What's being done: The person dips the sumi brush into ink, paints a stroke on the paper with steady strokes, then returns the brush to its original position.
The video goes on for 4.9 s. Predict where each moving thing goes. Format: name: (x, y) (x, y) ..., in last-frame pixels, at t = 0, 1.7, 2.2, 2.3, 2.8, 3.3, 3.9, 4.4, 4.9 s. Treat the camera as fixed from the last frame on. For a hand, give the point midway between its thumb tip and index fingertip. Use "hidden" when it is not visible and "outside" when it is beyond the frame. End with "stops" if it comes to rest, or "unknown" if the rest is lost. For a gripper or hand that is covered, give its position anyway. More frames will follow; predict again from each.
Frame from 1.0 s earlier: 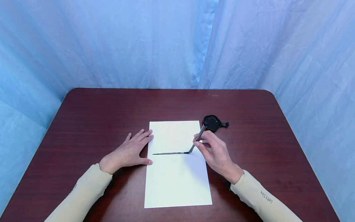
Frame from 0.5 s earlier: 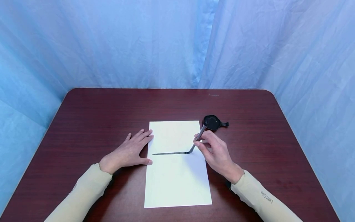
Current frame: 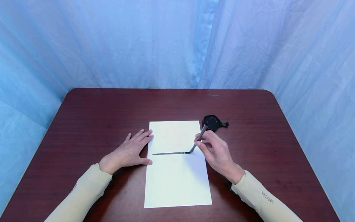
dark sumi brush: (199, 138) (202, 137) (203, 137) (203, 137) (205, 136) (206, 136) (208, 135) stops
right hand: (199, 140) (202, 140) (202, 140) (203, 140) (204, 140) (205, 140) (207, 140) stops

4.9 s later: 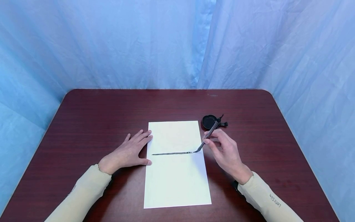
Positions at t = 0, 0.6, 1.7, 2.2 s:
dark sumi brush: (209, 134) (210, 133) (213, 132) (218, 130)

